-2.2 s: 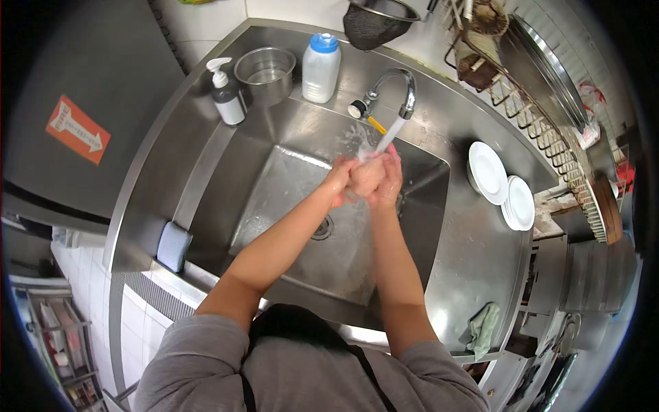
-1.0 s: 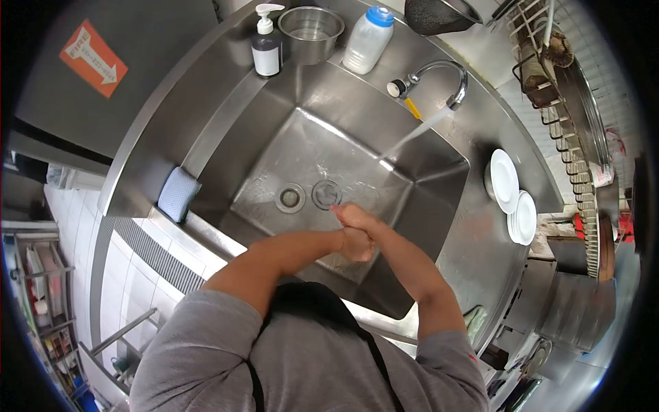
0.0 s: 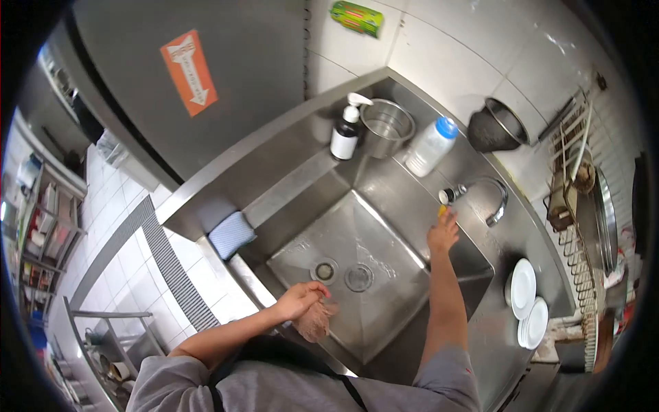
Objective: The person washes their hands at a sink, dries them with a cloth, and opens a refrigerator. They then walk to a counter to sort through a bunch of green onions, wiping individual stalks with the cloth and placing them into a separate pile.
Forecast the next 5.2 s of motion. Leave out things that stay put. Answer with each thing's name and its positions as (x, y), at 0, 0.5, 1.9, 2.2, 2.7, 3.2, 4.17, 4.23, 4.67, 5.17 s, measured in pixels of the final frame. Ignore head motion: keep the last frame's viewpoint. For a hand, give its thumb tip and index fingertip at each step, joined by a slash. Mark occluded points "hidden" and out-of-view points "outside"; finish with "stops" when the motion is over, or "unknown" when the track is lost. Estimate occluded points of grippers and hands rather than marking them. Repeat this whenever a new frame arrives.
peach cleaning cloth: (314, 319) (207, 327) (65, 224) (54, 219) (69, 239) (66, 230) (30, 255) (27, 256) hidden (19, 258)
steel refrigerator door: (95, 108) (95, 108) (55, 150) (56, 152) (94, 108) (147, 94) hidden hidden hidden hidden
left hand: (318, 294)/(325, 296) (208, 308)/(214, 298) (64, 206)/(64, 188) (54, 205)/(55, 190) (67, 226)/(72, 215) (63, 220)/(67, 219) (28, 264)/(30, 269) (25, 263)/(27, 268) unknown
right hand: (431, 228)/(449, 209) (326, 262)/(329, 259) (61, 209)/(59, 200) (68, 211)/(67, 194) (74, 179)/(75, 174) (124, 128)/(117, 126) (28, 242)/(29, 243) (26, 242)/(26, 243) unknown

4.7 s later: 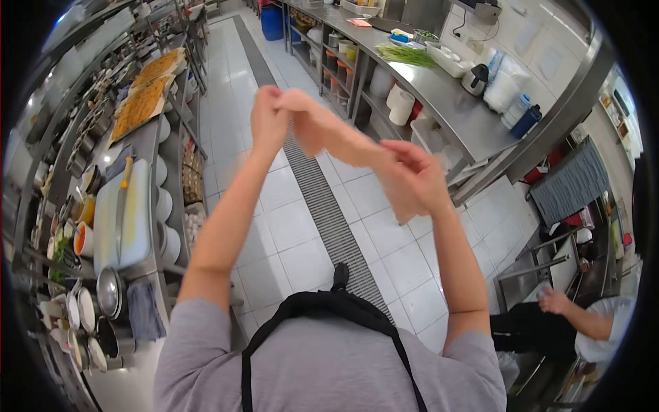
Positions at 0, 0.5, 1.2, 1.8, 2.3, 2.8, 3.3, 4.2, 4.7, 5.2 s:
peach cleaning cloth: (348, 147) (347, 109) (339, 67) (419, 52) (432, 52) (441, 82) (445, 64) (445, 74) (435, 73) (435, 76)
small bunch of green onions: hidden hidden hidden hidden hidden hidden hidden (405, 54) (431, 64) (426, 67)
left hand: (303, 109)/(295, 108) (332, 100)/(329, 101) (348, 67)/(352, 59) (429, 55)/(434, 50) (443, 62)/(445, 58) (436, 86)/(436, 89) (445, 59)/(448, 64) (405, 52)/(403, 53) (431, 65)/(430, 66) (423, 69)/(424, 73)
right hand: (389, 164)/(385, 147) (342, 96)/(326, 107) (348, 63)/(339, 62) (451, 17)/(458, 18) (427, 50)/(433, 47) (473, 70)/(470, 67) (446, 63)/(449, 61) (440, 72)/(443, 70) (428, 65)/(427, 68) (432, 71)/(430, 71)

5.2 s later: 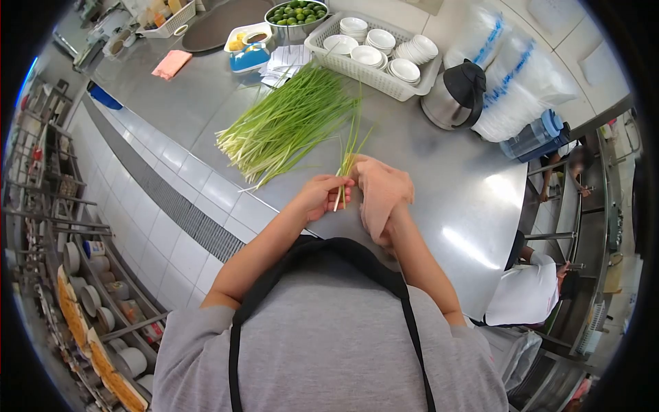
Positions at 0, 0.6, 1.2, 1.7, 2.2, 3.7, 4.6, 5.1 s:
peach cleaning cloth: (382, 196) (393, 188) (439, 180) (395, 187) (435, 177) (403, 246) (344, 215) (318, 231)
small bunch of green onions: (348, 165) (378, 164) (322, 132) (381, 168) (324, 132) (397, 143) (417, 176) (417, 176)
short green onion stalk: hidden hidden hidden hidden hidden hidden (309, 156) (374, 151)
left hand: (344, 177)/(351, 183) (363, 185)/(362, 199) (324, 154)/(333, 162) (359, 188)/(355, 203) (331, 150)/(342, 152) (411, 150)/(397, 151) (307, 152)/(310, 156) (375, 141)/(377, 142)
right hand: (369, 175)/(364, 180) (384, 156)/(376, 157) (429, 164)/(426, 169) (379, 170)/(378, 166) (437, 159)/(427, 163) (381, 261)/(375, 239) (325, 210)/(324, 205) (299, 229)/(298, 227)

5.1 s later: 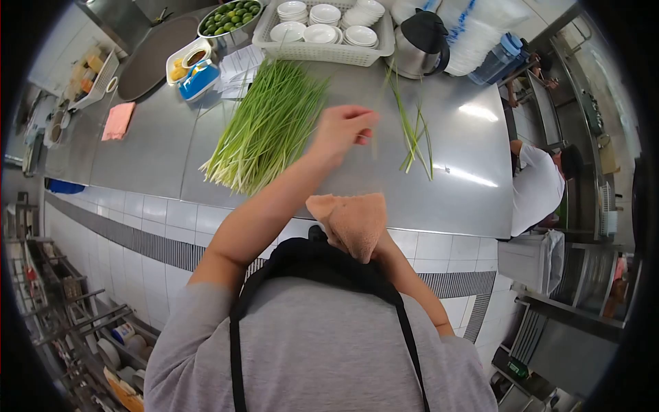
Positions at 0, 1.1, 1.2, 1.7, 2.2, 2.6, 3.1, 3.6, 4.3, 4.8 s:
peach cleaning cloth: (351, 220) (356, 195) (357, 193) (360, 197) (385, 195) (473, 202) (448, 192) stops
short green onion stalk: (376, 126) (343, 138) (351, 142) (369, 156) (372, 180) (414, 133) (421, 142) stops
left hand: (375, 116)/(375, 116) (344, 138)/(341, 140) (349, 139)/(347, 144) (341, 168)/(337, 164) (346, 192)/(340, 193) (399, 156)/(390, 155) (413, 147)/(405, 144) (411, 136)/(404, 132) (417, 130)/(413, 129) (418, 127)/(412, 124)
right hand: (335, 226)/(334, 225) (341, 204)/(343, 191) (334, 189)/(337, 177) (346, 174)/(344, 172) (374, 180)/(370, 176) (477, 179)/(479, 181) (471, 164)/(472, 164) (422, 122)/(421, 120) (421, 126)/(418, 121) (424, 122)/(425, 118)

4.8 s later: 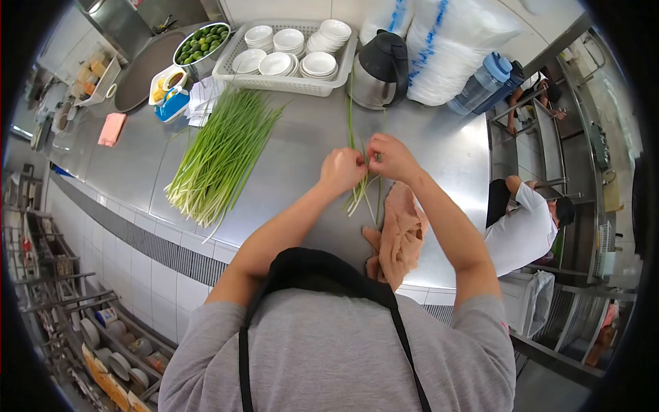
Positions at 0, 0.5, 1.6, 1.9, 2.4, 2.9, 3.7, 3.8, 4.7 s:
peach cleaning cloth: (399, 235) (399, 235) (342, 262) (326, 254) (300, 235) (304, 238) (326, 238) (326, 238) (304, 243)
long green onion stalk: hidden hidden (209, 179) (224, 174) (230, 202) (251, 193) (258, 178) (258, 177) (262, 208)
left hand: (365, 166)/(360, 162) (288, 169)/(285, 160) (300, 282)/(307, 268) (234, 203)/(226, 202) (241, 198)/(244, 200) (254, 181)/(264, 172) (263, 182)/(262, 182) (263, 178)/(263, 178) (238, 151)/(243, 145)
right hand: (371, 162)/(372, 157) (417, 295)/(415, 286) (271, 238)/(271, 225) (270, 259)/(267, 233) (264, 223)/(266, 215) (258, 238)/(266, 205) (283, 243)/(292, 223) (280, 241)/(290, 221) (266, 233)/(262, 231)

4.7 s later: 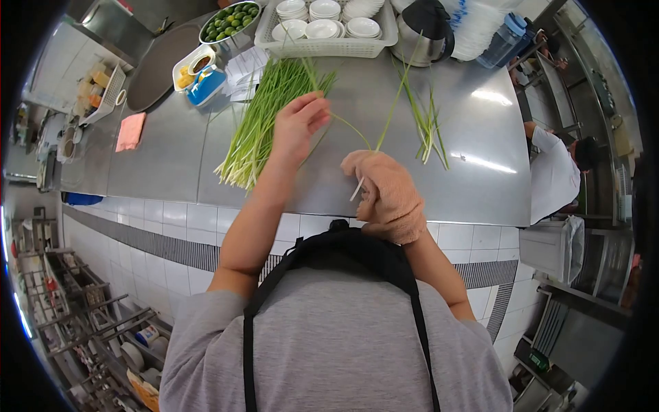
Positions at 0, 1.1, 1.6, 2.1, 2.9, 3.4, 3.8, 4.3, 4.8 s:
peach cleaning cloth: (389, 196) (411, 183) (445, 191) (411, 191) (484, 195) (440, 212) (421, 207) (434, 197) (487, 185)
long green onion stalk: (377, 147) (380, 161) (356, 137) (395, 155) (411, 181) (411, 173) (408, 175) (424, 169) (422, 188)
left hand: (321, 103)/(323, 99) (356, 193)/(358, 195) (328, 187)/(333, 187) (365, 196)/(365, 200) (331, 208)/(334, 208) (374, 200)/(374, 200) (373, 211)/(368, 211) (374, 215)/(367, 214) (353, 219)/(350, 217)
right hand: (371, 181)/(369, 177) (393, 167)/(396, 150) (438, 170)/(444, 159) (389, 166)/(388, 163) (496, 165)/(500, 158) (429, 196)/(430, 185) (395, 201)/(398, 175) (420, 173)/(422, 163) (499, 151)/(499, 145)

